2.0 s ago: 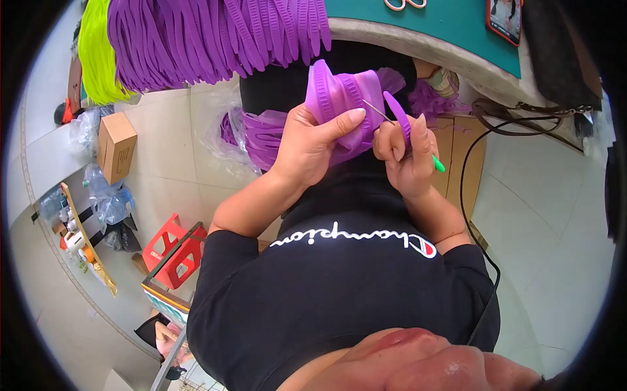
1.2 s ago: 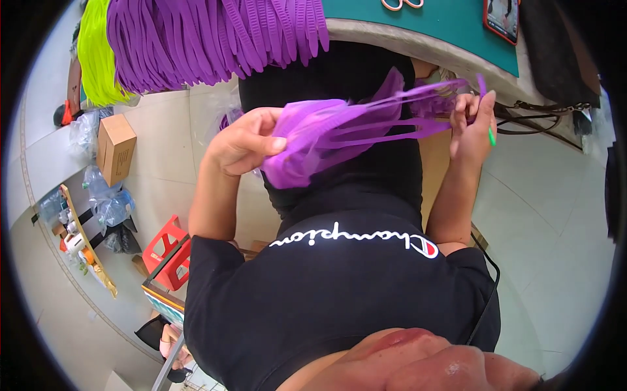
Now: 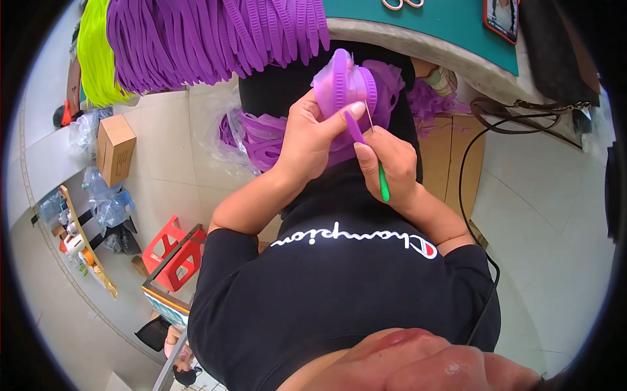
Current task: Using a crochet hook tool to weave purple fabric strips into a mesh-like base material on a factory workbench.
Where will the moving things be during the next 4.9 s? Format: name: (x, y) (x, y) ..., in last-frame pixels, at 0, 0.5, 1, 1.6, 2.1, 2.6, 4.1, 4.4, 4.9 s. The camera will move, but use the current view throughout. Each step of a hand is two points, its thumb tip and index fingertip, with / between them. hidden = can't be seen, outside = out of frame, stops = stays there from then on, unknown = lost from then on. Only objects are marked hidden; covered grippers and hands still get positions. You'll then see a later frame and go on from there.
green-handled hook tool: (379, 164) (388, 168) (385, 175) (383, 163) (400, 120) (456, 181) (429, 151) (430, 158) (448, 138)
purple rubber strap sheet: (349, 103) (359, 127) (351, 117) (353, 105) (353, 106) (347, 133) (375, 117) (386, 117) (383, 133)
left hand: (358, 104)/(357, 90) (356, 103)/(367, 104) (360, 95)/(363, 98) (368, 104)/(366, 101) (365, 112)/(361, 98) (305, 73)/(304, 65) (367, 116)/(370, 94) (362, 122)/(368, 99) (358, 114)/(354, 111)
right hand: (354, 145)/(359, 143) (368, 151)/(369, 149) (360, 160)/(372, 161) (363, 148)/(372, 160) (378, 110)/(373, 112) (449, 192)/(441, 186) (429, 130)/(418, 155) (421, 125)/(408, 128) (439, 129)/(448, 149)

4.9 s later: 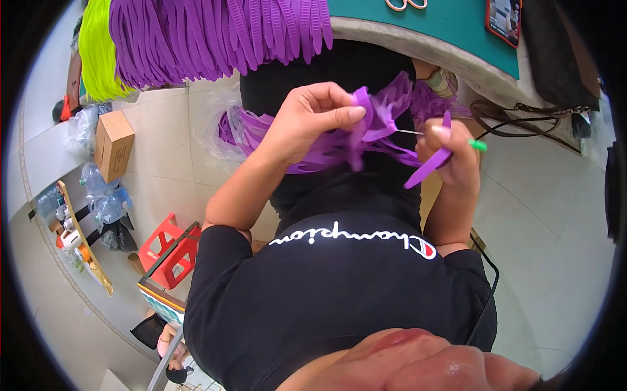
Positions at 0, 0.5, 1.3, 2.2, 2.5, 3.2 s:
green-handled hook tool: (449, 139) (414, 163) (420, 121) (473, 200) (499, 201) (583, 205)
purple rubber strap sheet: (384, 132) (380, 120) (381, 107) (399, 149) (442, 186) (519, 197)
left hand: (359, 112)/(356, 110) (374, 97)/(368, 96) (373, 109)/(364, 98) (311, 67)/(312, 65) (260, 69)/(263, 64) (416, 161)/(437, 124)
right hand: (440, 129)/(448, 149) (394, 151)/(403, 160) (392, 112)/(393, 111) (467, 224)/(460, 216) (539, 274)/(528, 267) (595, 220)/(583, 208)

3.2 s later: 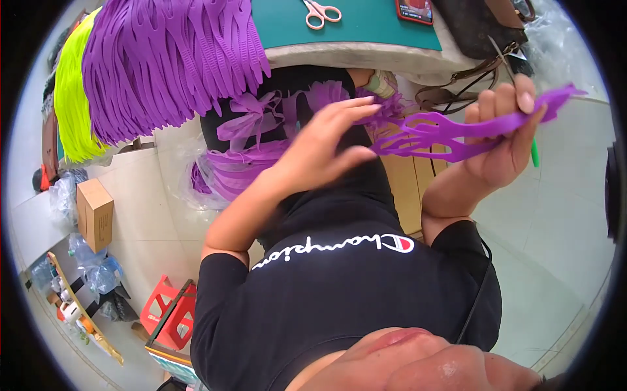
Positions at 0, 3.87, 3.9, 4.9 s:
green-handled hook tool: (525, 109) hidden hidden (324, 90)
purple rubber strap sheet: (460, 135) (160, 19) (163, 12) hidden
left hand: (366, 149)/(373, 111) (126, 97)/(132, 80) (127, 98)/(131, 82) (226, 177)/(232, 178)

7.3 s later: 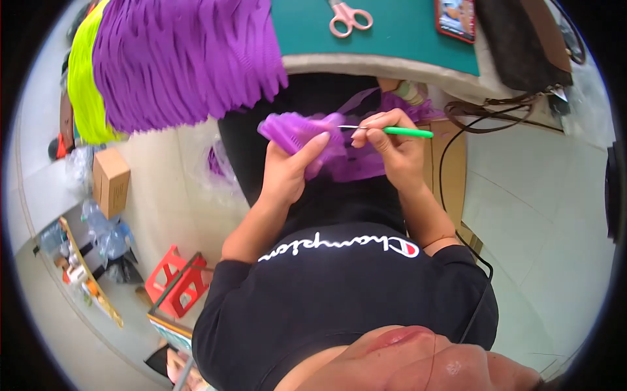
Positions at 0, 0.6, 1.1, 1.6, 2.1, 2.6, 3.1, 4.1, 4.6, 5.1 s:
green-handled hook tool: (390, 130) (380, 136) (481, 97) (380, 171) (370, 177) (379, 136) (379, 143) (379, 160) stops
purple rubber strap sheet: (318, 145) (304, 147) (337, 180) (298, 148) (297, 147) (300, 148) (308, 156) (282, 151) stops
left hand: (324, 136)/(322, 125) (327, 141)/(323, 125) (339, 202)/(341, 188) (321, 130)/(323, 132) (326, 133)/(326, 138) (327, 140)/(326, 134) (257, 144)/(252, 118) (314, 149)/(308, 122) (312, 149)/(313, 138) (312, 148)/(312, 138)
right hand: (369, 131)/(369, 126) (362, 134)/(362, 132) (451, 80)/(449, 76) (356, 159)/(360, 151) (348, 158)/(349, 152) (350, 135)/(365, 130) (536, 153)/(538, 152) (376, 143)/(356, 172) (376, 139)/(357, 174) (377, 133)/(358, 170)

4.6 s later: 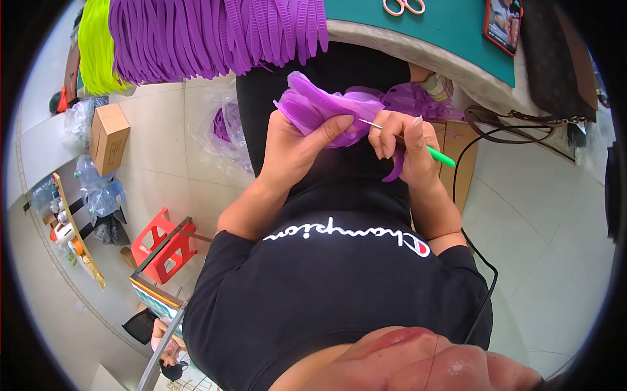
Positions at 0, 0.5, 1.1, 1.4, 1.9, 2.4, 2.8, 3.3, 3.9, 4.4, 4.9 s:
green-handled hook tool: (416, 145) (417, 142) (417, 141) (492, 113) (394, 169) (381, 157) (384, 123) (430, 159) (424, 153) (417, 147) (412, 145)
purple rubber strap sheet: (331, 110) (330, 109) (332, 109) (369, 148) (335, 113) (335, 111) (335, 113) (353, 132) (393, 147) (337, 126) (331, 126)
left hand: (346, 119)/(348, 108) (346, 118)/(347, 107) (346, 118)/(347, 107) (339, 200)/(343, 184) (347, 98)/(347, 107) (352, 106)/(345, 109) (355, 125)/(350, 98) (324, 119)/(332, 79) (300, 121)/(328, 131) (349, 120)/(349, 110) (347, 123)/(345, 112)
right hand: (422, 122)/(389, 154) (423, 116)/(390, 151) (417, 112)/(388, 148) (489, 73)/(463, 92) (364, 164)/(376, 155) (353, 133)/(369, 143) (358, 116)/(363, 112) (396, 168)/(403, 166) (559, 189)/(556, 195) (412, 133)/(400, 156) (409, 131)/(393, 153)

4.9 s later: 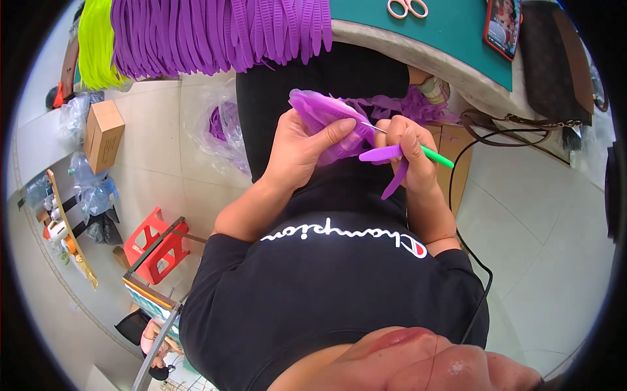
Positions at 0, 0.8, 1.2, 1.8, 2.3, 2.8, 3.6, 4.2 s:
green-handled hook tool: (415, 146) (500, 118) (399, 169) (392, 155) (382, 129) (388, 135) (492, 170) (414, 142)
purple rubber strap sheet: (335, 125) (373, 149) (343, 118) (340, 118) (338, 118) (343, 122) (371, 118) (341, 116)
left hand: (351, 122)/(349, 111) (333, 192)/(346, 178) (353, 107)/(347, 107) (355, 112)/(346, 116) (358, 132)/(352, 102) (355, 131)/(350, 104) (291, 91)/(333, 90) (354, 124)/(350, 99)
right hand: (413, 132)/(396, 153) (503, 88)/(484, 100) (368, 163)/(385, 161) (363, 141)/(378, 156) (346, 160)/(359, 116) (361, 128)/(367, 131) (504, 153)/(480, 154) (412, 119)/(401, 149)

